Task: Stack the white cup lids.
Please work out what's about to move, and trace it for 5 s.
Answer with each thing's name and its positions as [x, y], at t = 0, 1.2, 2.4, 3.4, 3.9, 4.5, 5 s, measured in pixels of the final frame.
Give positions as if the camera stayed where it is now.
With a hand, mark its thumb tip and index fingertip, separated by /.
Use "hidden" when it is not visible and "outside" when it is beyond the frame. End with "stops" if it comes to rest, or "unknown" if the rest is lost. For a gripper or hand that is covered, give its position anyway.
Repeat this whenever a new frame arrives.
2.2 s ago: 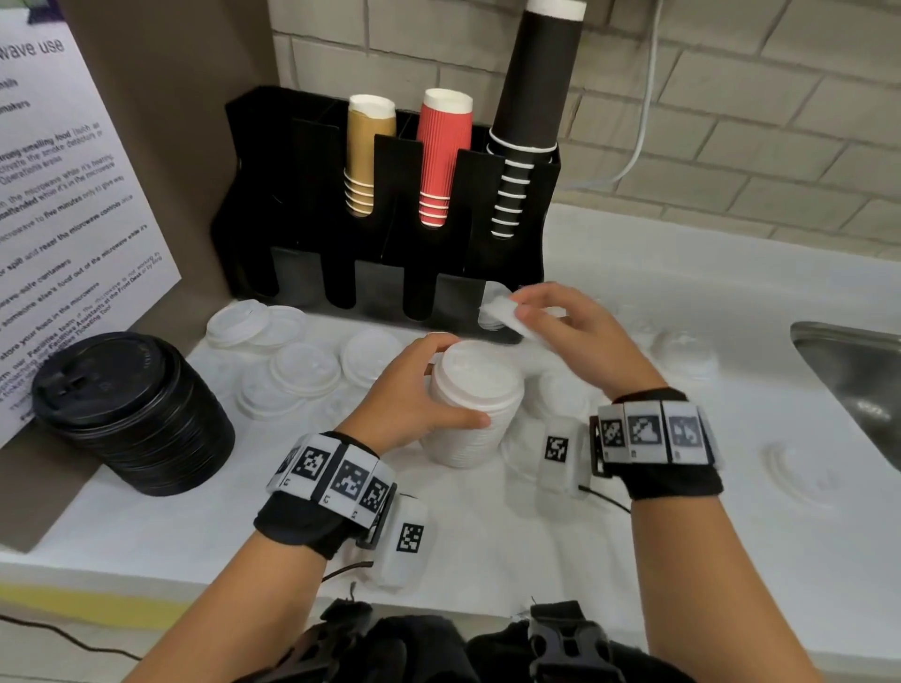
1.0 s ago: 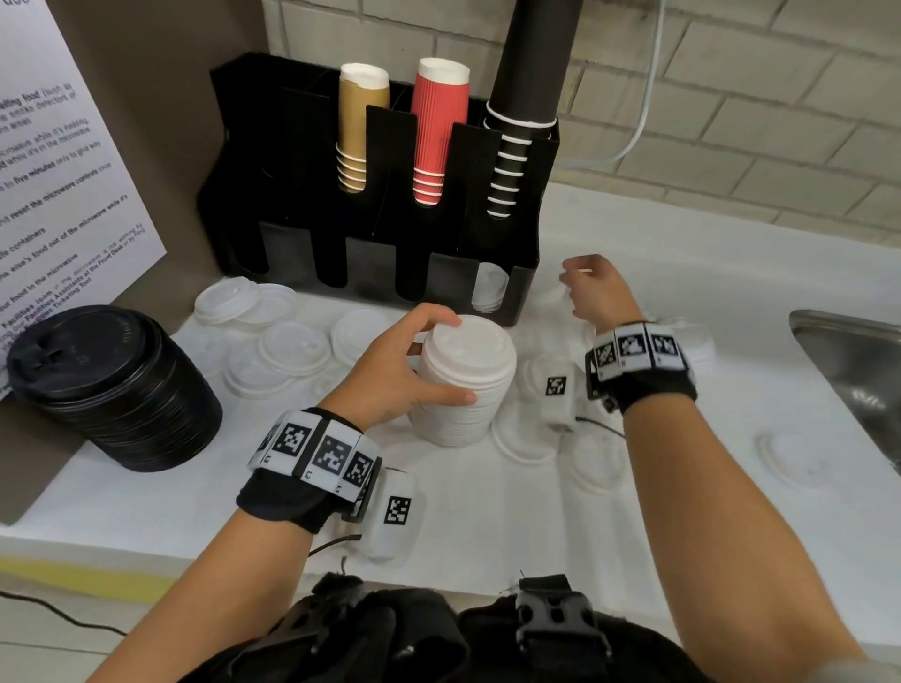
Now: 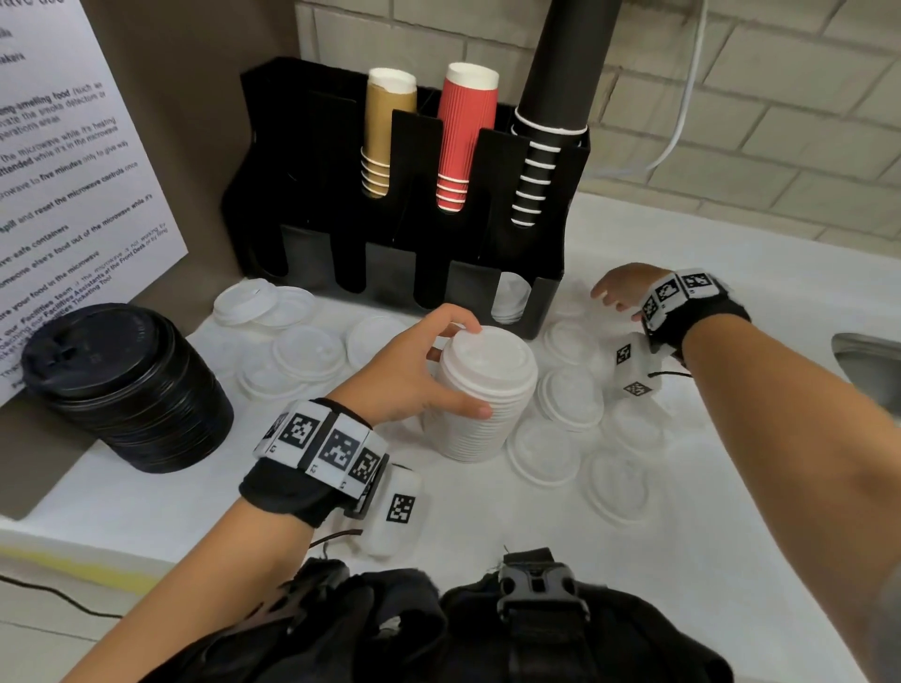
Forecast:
white cup lid: [614, 313] [598, 298] [511, 354] [511, 353] [509, 351] [504, 348] hidden
white cup lid: [724, 364] [724, 364] [724, 364] [724, 364] [700, 364] [576, 300] [516, 332]
left hand: [488, 411]/[481, 334] [505, 409]/[491, 327] [507, 408]/[496, 323] [502, 407]/[493, 324] [502, 405]/[493, 323] [500, 404]/[487, 309] [497, 401]/[465, 290]
right hand: [603, 295]/[599, 295] [591, 315]/[597, 262] [534, 325]/[534, 295] [723, 319]/[721, 310] [679, 381]/[688, 346] [561, 325]/[543, 287] [506, 372]/[479, 318]

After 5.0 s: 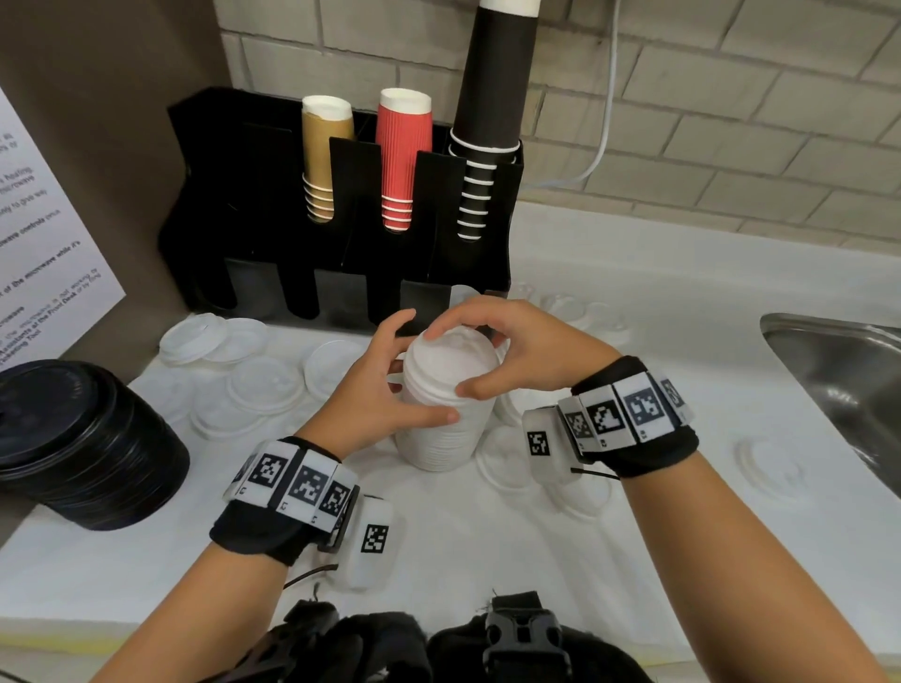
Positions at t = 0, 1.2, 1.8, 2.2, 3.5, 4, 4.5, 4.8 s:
white cup lid: [605, 321] [605, 321] [612, 331] [612, 327] [453, 356] stops
left hand: [454, 417]/[416, 310] [451, 412]/[442, 334] [454, 411]/[444, 333] [453, 411]/[442, 332] [461, 415]/[418, 306] [461, 404]/[454, 328] stops
right hand: [459, 388]/[428, 338] [602, 333]/[615, 327] [591, 327]/[618, 325] [596, 325]/[610, 303] [451, 392]/[426, 347] [529, 271]/[517, 272] [503, 317]/[533, 314] [501, 317]/[525, 293]

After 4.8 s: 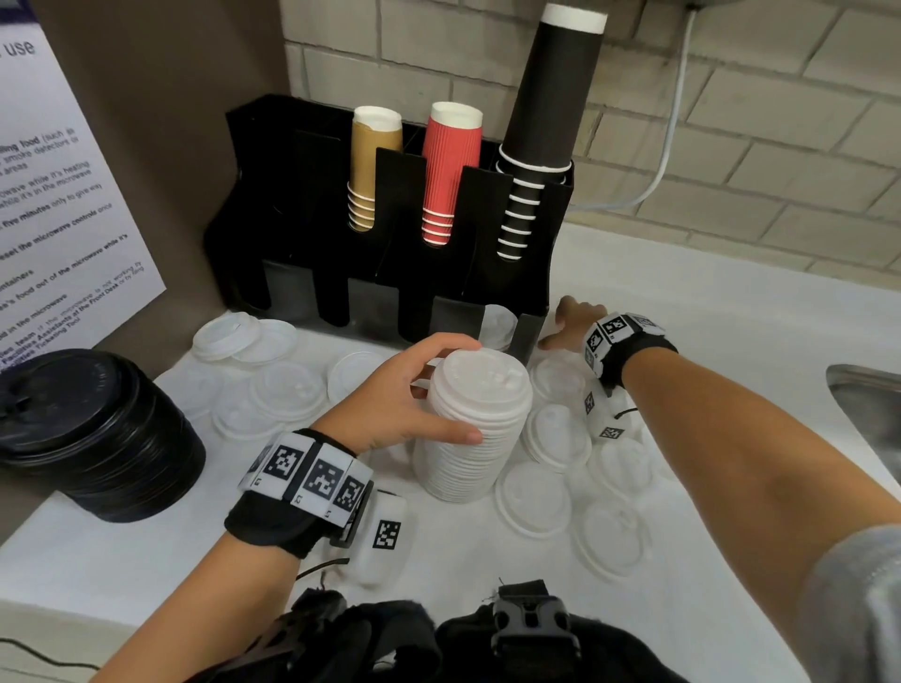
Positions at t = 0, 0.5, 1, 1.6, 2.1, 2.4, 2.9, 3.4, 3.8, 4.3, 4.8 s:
tall stack of white lids: [472, 425] [472, 427] [469, 431] [470, 428] [468, 423] [465, 423] [473, 407] [399, 315] [260, 255] [160, 195] [134, 200]
white cup lid: [559, 335] [600, 284] [480, 389] [476, 394] hidden hidden hidden hidden hidden hidden hidden
left hand: [476, 436]/[479, 350] [492, 428]/[486, 352] [493, 444]/[433, 323] [500, 419]/[464, 347] [428, 361]/[464, 390] [431, 356]/[461, 388] [443, 347]/[482, 370] [442, 395]/[367, 295] [311, 320]/[238, 238] [203, 267]/[162, 178] [178, 267]/[142, 179]
right hand: [536, 341]/[563, 319] [605, 264]/[602, 270] [479, 396]/[480, 358] [465, 401]/[478, 347] [492, 374]/[494, 375] [471, 381]/[475, 375] [481, 363]/[482, 361] [410, 267]/[407, 281] [387, 216]/[355, 236] [213, 428]/[202, 378] [282, 500]/[226, 431]

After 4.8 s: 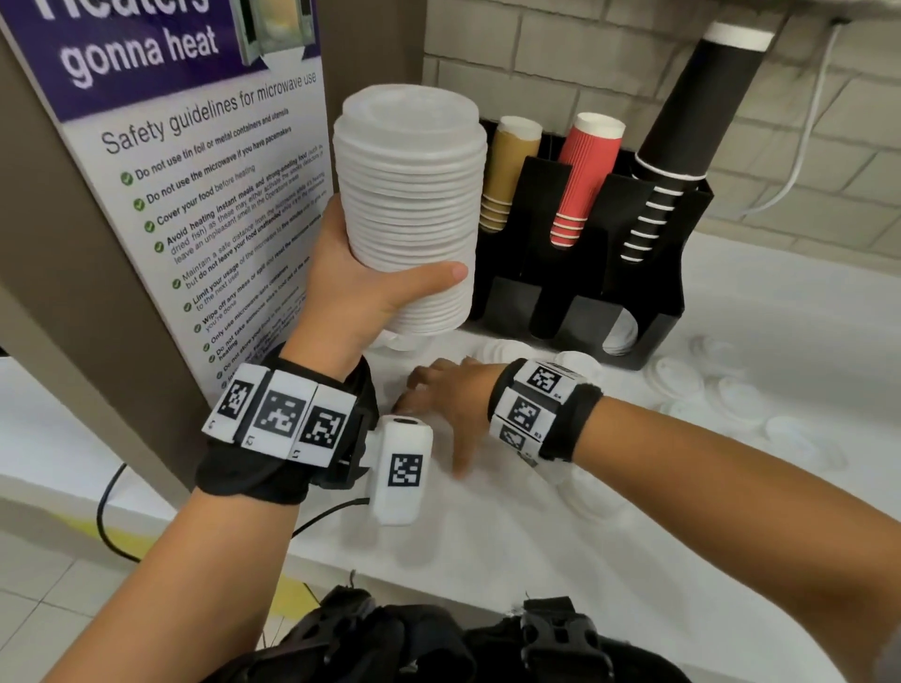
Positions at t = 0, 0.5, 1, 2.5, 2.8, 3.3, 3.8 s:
tall stack of white lids: [411, 208] [413, 187] [418, 183] [433, 296] [399, 333] [385, 334] [383, 333]
left hand: [468, 266]/[393, 189] [469, 245]/[389, 172] [468, 242]/[388, 174] [450, 226]/[428, 257] [396, 254]/[400, 285] [391, 266]/[390, 292] [387, 262]/[391, 282]
right hand: [457, 475]/[393, 412] [405, 377]/[381, 324] [419, 379]/[407, 350] [447, 362]/[440, 302] [413, 395]/[406, 335] [385, 379]/[399, 328] [390, 375]/[397, 337]

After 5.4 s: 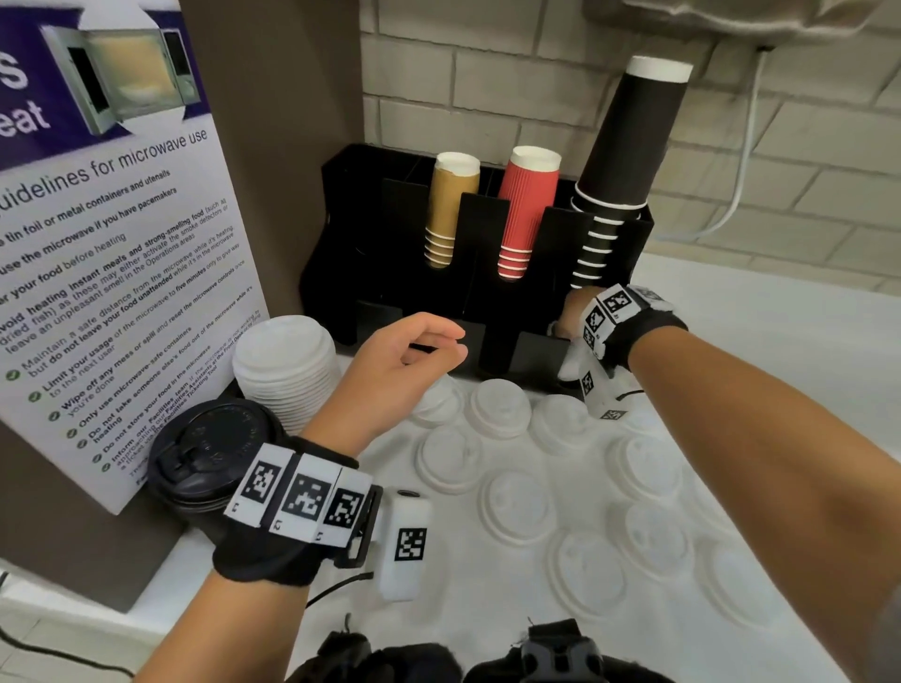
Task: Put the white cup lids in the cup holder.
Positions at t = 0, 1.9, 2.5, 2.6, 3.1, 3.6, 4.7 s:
short stack of small white lids: [572, 359] [419, 367] [419, 369] [425, 370] [412, 367] [455, 379] [392, 371]
small white cup lid: hidden [574, 373] [573, 290] [561, 260] [456, 350] [472, 373] hidden
left hand: [461, 343]/[468, 330] [427, 343]/[426, 320] [439, 357]/[433, 322] [449, 350]/[434, 320] [431, 331]/[417, 319] [478, 333]/[485, 329] [398, 326]/[390, 320]
right hand: [559, 325]/[571, 313] [564, 334]/[572, 330] [575, 283]/[592, 272] [588, 253]/[598, 241] [473, 381]/[470, 327] [448, 419]/[470, 313] [439, 495]/[421, 415]

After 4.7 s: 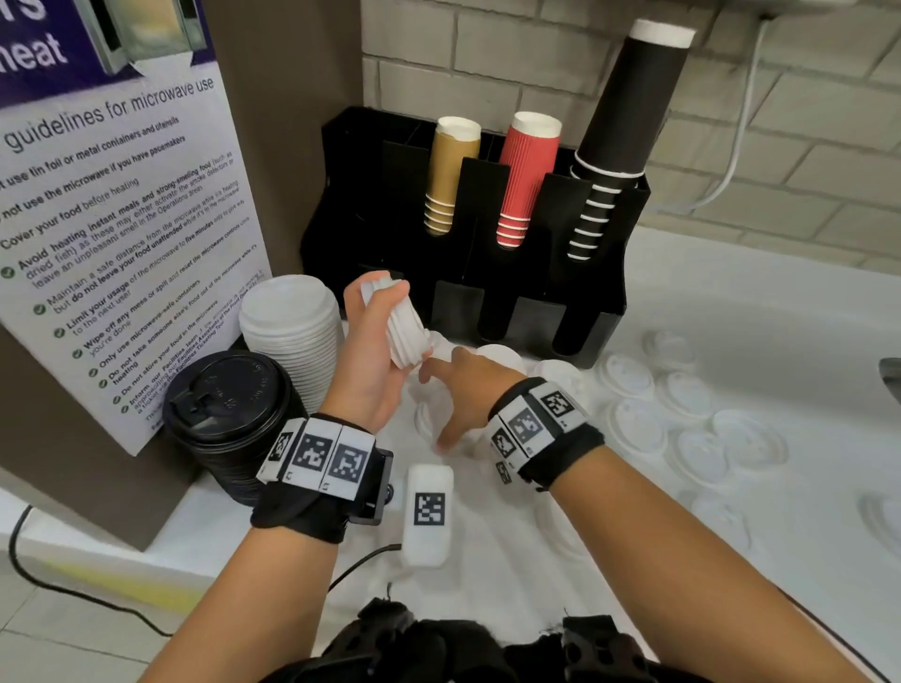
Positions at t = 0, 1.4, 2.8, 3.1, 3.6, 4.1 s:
small white cup lid: hidden [441, 352] hidden hidden [422, 362] [447, 322]
left hand: [403, 283]/[395, 277] [405, 293]/[401, 286] [411, 292]/[409, 287] [378, 284]/[376, 276] [382, 285]/[378, 275] [413, 297]/[414, 289]
right hand: [438, 450]/[421, 376] [429, 446]/[442, 396] [445, 309]/[443, 285] [427, 348]/[414, 329] [403, 368]/[417, 320] [444, 321]/[434, 277]

